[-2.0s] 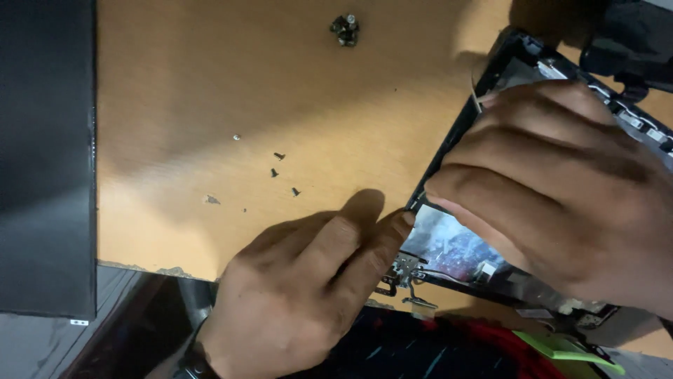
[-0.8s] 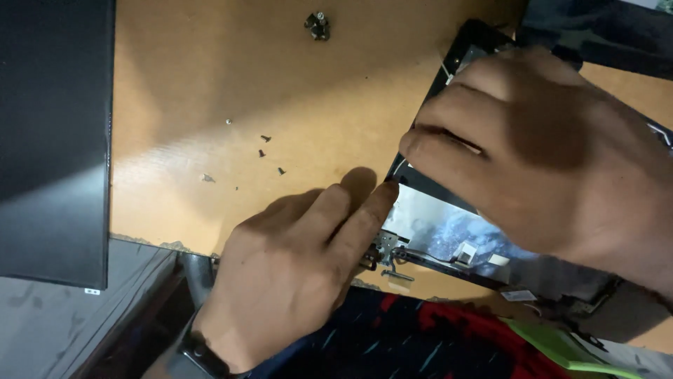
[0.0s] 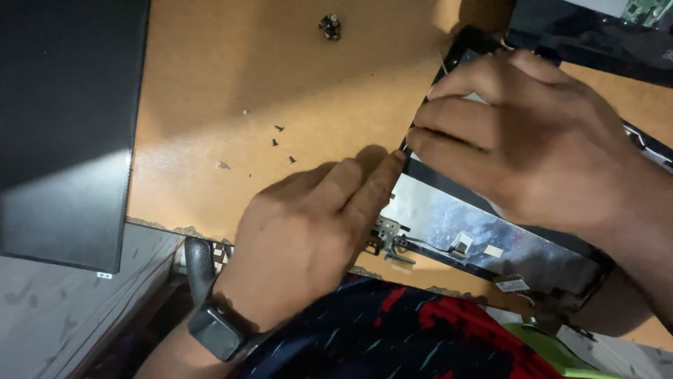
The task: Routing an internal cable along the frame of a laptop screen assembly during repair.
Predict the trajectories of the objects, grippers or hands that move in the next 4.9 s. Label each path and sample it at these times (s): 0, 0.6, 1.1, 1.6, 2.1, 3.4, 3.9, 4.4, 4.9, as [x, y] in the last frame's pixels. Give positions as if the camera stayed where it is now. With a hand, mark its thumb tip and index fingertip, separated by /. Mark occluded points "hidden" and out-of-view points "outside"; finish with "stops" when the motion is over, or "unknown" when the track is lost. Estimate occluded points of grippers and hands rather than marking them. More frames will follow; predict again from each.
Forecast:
black laptop lid with foil lining: [523, 184] [514, 197] [506, 211] [496, 214] stops
thin white antenna cable: [429, 97] [403, 118] [376, 125] [364, 144] [372, 145] [381, 148] [381, 148] [382, 157] [389, 158]
left hand: [362, 198]/[397, 155] [370, 234]/[376, 213] [351, 258]/[361, 249] [342, 264]/[355, 251] [338, 269]/[354, 249] [350, 279]/[349, 262] [360, 257]/[367, 227] [351, 254]/[366, 226] [348, 255]/[360, 227]
right hand: [452, 146]/[418, 137] [460, 156]/[466, 146] [443, 135]/[407, 104] [379, 126]/[375, 121] [387, 125]/[392, 117] [396, 126]/[408, 126] [399, 126]/[409, 123] [410, 133]/[416, 132] [421, 129]/[426, 133]

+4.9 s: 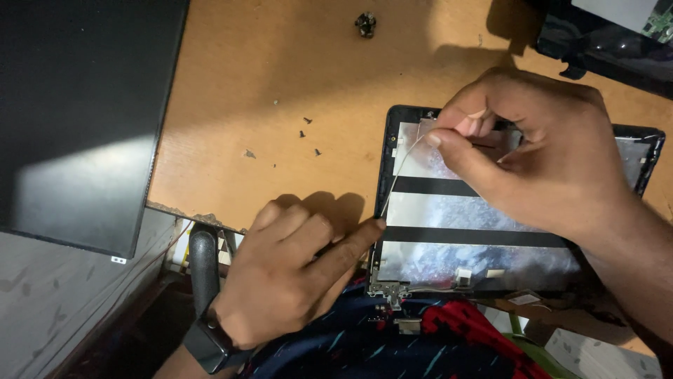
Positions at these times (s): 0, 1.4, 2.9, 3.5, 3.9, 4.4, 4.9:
thin white antenna cable: [408, 154] [407, 167] [387, 140] [390, 137] [391, 138] [396, 137] [395, 133]
right hand: [439, 128]/[445, 132] [450, 140]/[459, 151] [414, 133]/[427, 124] [415, 127]/[426, 120] [416, 125]/[429, 120] [420, 121]/[433, 113] [417, 117]/[426, 113]

